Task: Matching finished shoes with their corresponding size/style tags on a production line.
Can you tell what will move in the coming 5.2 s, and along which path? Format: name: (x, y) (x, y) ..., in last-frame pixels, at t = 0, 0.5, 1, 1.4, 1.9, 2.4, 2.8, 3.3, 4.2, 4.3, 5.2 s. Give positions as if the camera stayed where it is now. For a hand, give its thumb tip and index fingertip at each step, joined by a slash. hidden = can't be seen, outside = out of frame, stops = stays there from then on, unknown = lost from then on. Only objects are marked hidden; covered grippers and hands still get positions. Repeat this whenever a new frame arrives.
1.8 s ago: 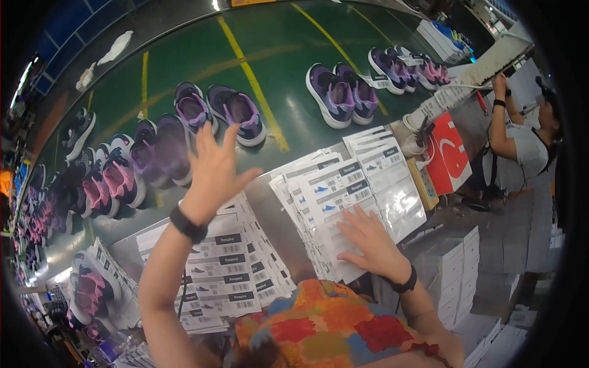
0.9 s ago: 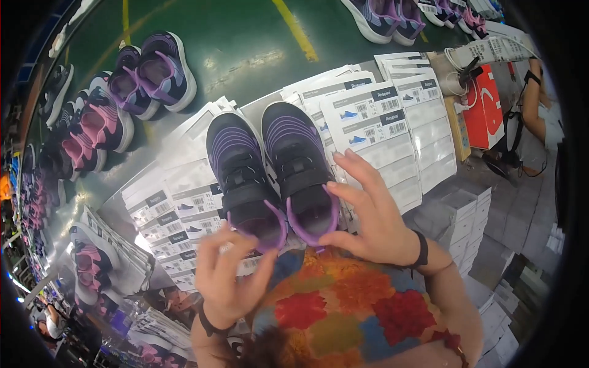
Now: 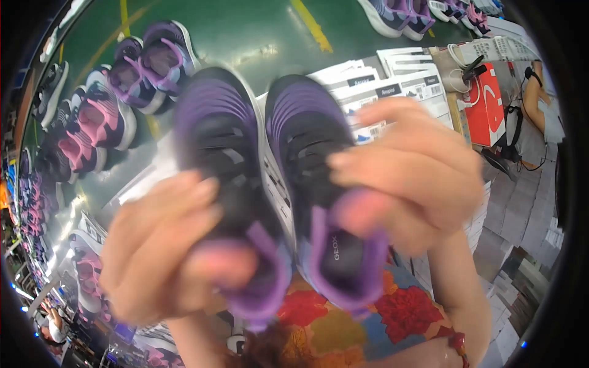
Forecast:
navy and purple sneaker, first pair, left: (230, 184) (261, 107) outside stops
navy and purple sneaker, first pair, right: (322, 184) (397, 89) (338, 9) (315, 4) stops
bundle of purple-shoe label sheets: (231, 222) (231, 222) (231, 222) (229, 237) (234, 266) (245, 292) (250, 220) (256, 255) (285, 259) (281, 252) (265, 230)
left hand: (213, 272)/(166, 204) (219, 117)/(278, 93) (230, 132)/(198, 101) (207, 266)/(196, 252) (233, 276)/(221, 241) (216, 287)/(211, 251) (244, 251)/(226, 226) (238, 264)/(222, 251) (246, 275)/(235, 261) (245, 267)/(230, 248) (246, 270)/(230, 238)
right hand: (377, 199)/(377, 166) (441, 88)/(382, 71) (342, 32)/(351, 5) (257, 137)/(258, 122) (274, 228)/(255, 224) (267, 145)/(262, 121) (255, 137)/(249, 125) (279, 199)/(271, 185) (254, 137)/(244, 112) (257, 145)/(247, 122) (253, 162)/(246, 145)

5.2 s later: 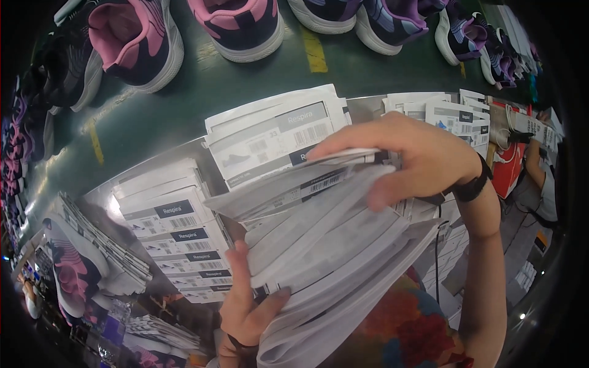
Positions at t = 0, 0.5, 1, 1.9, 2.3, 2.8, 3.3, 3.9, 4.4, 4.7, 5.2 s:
navy and purple sneaker, second pair, left: (324, 13) (324, 13) (324, 13) (324, 13) (324, 13) (324, 13) (324, 13) (324, 13) (324, 13) outside (383, 127)
navy and purple sneaker, second pair, right: (389, 23) (389, 23) (389, 23) (389, 23) (389, 23) (389, 23) (389, 23) (389, 23) (389, 23) (447, 4) (447, 160)
navy, white and pink sneaker, left: (135, 41) (135, 41) (135, 41) (135, 41) (135, 41) (135, 41) (135, 41) (135, 41) (135, 41) hidden outside
navy, white and pink sneaker, right: (237, 26) (237, 26) (237, 26) (237, 26) (237, 26) (237, 26) (237, 26) (237, 26) (237, 26) outside outside
size 30 label sheet: hidden (275, 172) (472, 13) (337, 198) (376, 164) (349, 208) (328, 293) (250, 200) (247, 206) stops
bundle of purple-shoe label sheets: (336, 267) (326, 262) (349, 262) stops
first size 30 shoe tag: hidden hidden hidden hidden hidden hidden hidden (542, 123) (534, 84) (529, 66) (529, 66)
left hand: (284, 295)/(269, 261) (293, 283)/(282, 281) (273, 241)/(139, 192) (330, 289)/(310, 241) (365, 296)/(365, 273) (313, 282)/(310, 239) (291, 308)/(291, 300) (201, 234)/(199, 220) (348, 44)/outside outside (347, 170)/(398, 138)
right hand: (357, 198)/(331, 162) (316, 135)/(311, 122) unknown

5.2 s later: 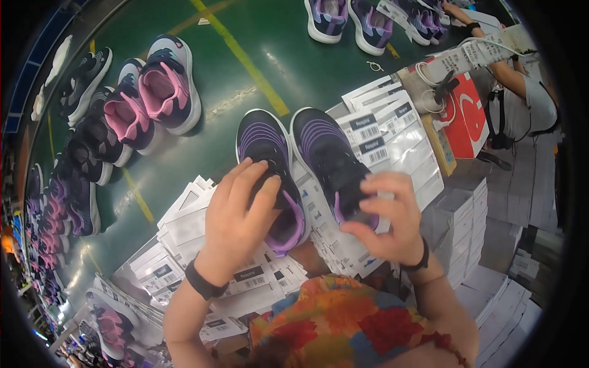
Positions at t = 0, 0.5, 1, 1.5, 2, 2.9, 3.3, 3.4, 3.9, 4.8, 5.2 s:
navy and purple sneaker, second pair, left: (267, 170) (274, 209) (267, 208) (229, 180) (248, 112) stops
navy and purple sneaker, second pair, right: (331, 166) (330, 193) (323, 190) (329, 142) (307, 60) stops
navy, white and pink sneaker, left: (131, 109) (131, 109) (131, 109) (131, 109) (131, 109) (131, 109) (131, 109) (131, 109) (131, 109) (229, 214) (239, 238)
navy, white and pink sneaker, right: (170, 86) (170, 86) (170, 86) (170, 86) (170, 86) (170, 86) (170, 86) (170, 86) (170, 86) (284, 192) (279, 210)
pair of small navy and purple sneakers: hidden hidden hidden hidden (84, 182) (84, 182) (84, 182) (84, 182) (90, 155) (100, 136) (100, 136)
size 30 label sheet: (225, 253) (225, 253) (225, 253) (225, 253) (225, 253) (242, 264) (251, 260) (245, 264) (280, 249) stops
second size 30 shoe tag: hidden hidden hidden hidden (229, 259) (238, 270) (289, 329) (310, 194) (324, 25) (356, 26) (356, 26)
left hand: (264, 207)/(269, 174) (269, 175)/(262, 164) (257, 248)/(270, 202) (215, 141)/(216, 113) (227, 269)/(219, 230) (239, 288)/(233, 246) (225, 263)/(234, 236) (212, 259)/(214, 231) (90, 189)/(73, 169) (255, 277)/(226, 230) (231, 230)/(220, 214)
right hand: (346, 220)/(361, 201) (301, 146)/(305, 147) (359, 220)/(333, 180) (366, 153)/(345, 120) (282, 238)/(270, 213) (278, 260)/(262, 245) (315, 302)/(335, 285) (361, 155)/(372, 147) (301, 44)/(314, 6) (313, 297)/(295, 259) (285, 199)/(283, 184)

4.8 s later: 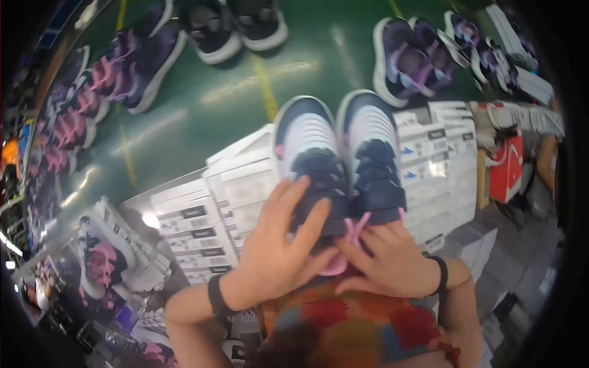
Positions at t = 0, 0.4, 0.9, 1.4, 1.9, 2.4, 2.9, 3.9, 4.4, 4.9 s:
navy, white and pink sneaker, left: (309, 170) (318, 196) (312, 195) (320, 95) (391, 43) stops
navy, white and pink sneaker, right: (373, 166) (368, 180) (375, 186) (410, 82) (404, 44) (430, 49) stops
size 35 label sheet: hidden hidden hidden hidden hidden hidden hidden (225, 65) (257, 189) (258, 248)
bundle of pink-shoe label sheets: (191, 230) (191, 230) (191, 230) (191, 230) (191, 230) (228, 250) (221, 254) (215, 225) (254, 295) (254, 295)
size 35 shoe tag: hidden hidden hidden hidden hidden hidden hidden hidden (238, 295) (292, 325)
left hand: (315, 241)/(310, 184) (317, 185)/(315, 166) (309, 122)/(304, 126) (366, 68)/(379, 54) (380, 146)/(379, 107) (211, 248)/(191, 238) (201, 252)/(185, 235) (194, 252)/(190, 247) (207, 239)/(215, 202) (212, 278)/(214, 223)
right hand: (356, 274)/(359, 231) (375, 172)/(381, 158) (380, 128)/(382, 124) (485, 137)/(462, 109) (412, 65)/(417, 49) (235, 214)/(225, 201) (247, 257)/(241, 250) (210, 36)/(200, 36) (225, 73)/(192, 57) (338, 280)/(338, 244)

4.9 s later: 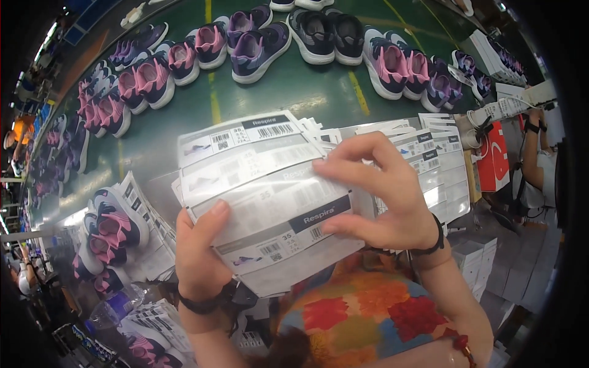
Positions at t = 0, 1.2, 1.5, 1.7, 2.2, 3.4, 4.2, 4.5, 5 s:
pair of small navy and pink sneakers: (197, 53) (197, 53) (197, 53) (197, 53) (209, 41) outside outside stops
pair of small navy and purple sneakers: (256, 44) (256, 44) (256, 44) (256, 44) (268, 35) outside outside stops
pair of dark purple sneakers: (136, 46) (136, 46) (136, 46) (136, 46) (136, 46) hidden (147, 46) (147, 14) outside
size 35 label sheet: (262, 202) (210, 198) (189, 224) stops
size 35 shoe tag: (287, 235) (366, 271) (429, 51) (421, 56) (446, 51) stops
left hand: (221, 207)/(230, 171) (184, 215)/(192, 198) (182, 230)/(171, 231) (189, 150)/(181, 125) (228, 60)/(209, 51) outside (143, 55)/(131, 33) (154, 10)/(133, 16) outside
right hand: (330, 222)/(324, 170) (417, 178)/(415, 172) (427, 49)/(437, 50) (427, 57)/(451, 49) (268, 75)/(266, 32) outside outside (327, 2)/outside (316, 9)/outside

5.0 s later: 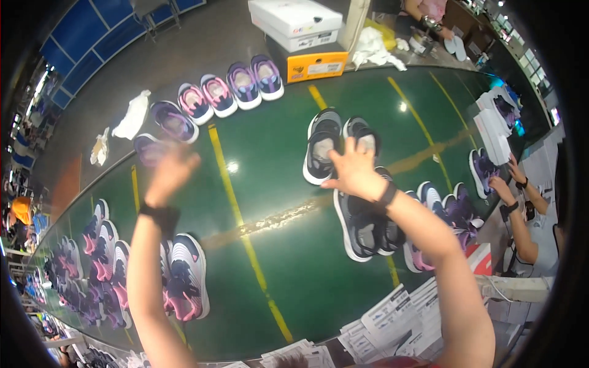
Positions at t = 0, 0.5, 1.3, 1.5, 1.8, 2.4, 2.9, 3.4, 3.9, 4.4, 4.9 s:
black striped sneaker, left: (357, 225) (357, 225) (357, 225) (357, 225) (357, 225) (357, 225) (357, 225) (396, 189) (367, 332) (367, 355) (362, 353)
black striped sneaker, right: (387, 230) (387, 230) (387, 230) (387, 230) (387, 230) (387, 230) (408, 202) (422, 179) (402, 329) (401, 348) (403, 353)
pair of black striped sneakers: (339, 145) (286, 206) (266, 283) stops
left hand: (197, 159)/(186, 147) outside (229, 350)/(222, 342) (174, 210)/(161, 196) (164, 140)/(144, 136) (266, 331)/(264, 305) (343, 362)/(335, 345) outside/(346, 365) (369, 360)/(358, 344) (380, 348)/(377, 345) (381, 354)/(375, 353)
right hand: (325, 186)/(334, 154) (268, 258)/(274, 222) (378, 358)/(375, 357) (361, 358)/(357, 354) (341, 364)/(337, 360) outside (412, 287)/(414, 275) (397, 211)/(406, 196) outside/(388, 360) (403, 335)/(403, 331) (407, 347)/(407, 342)

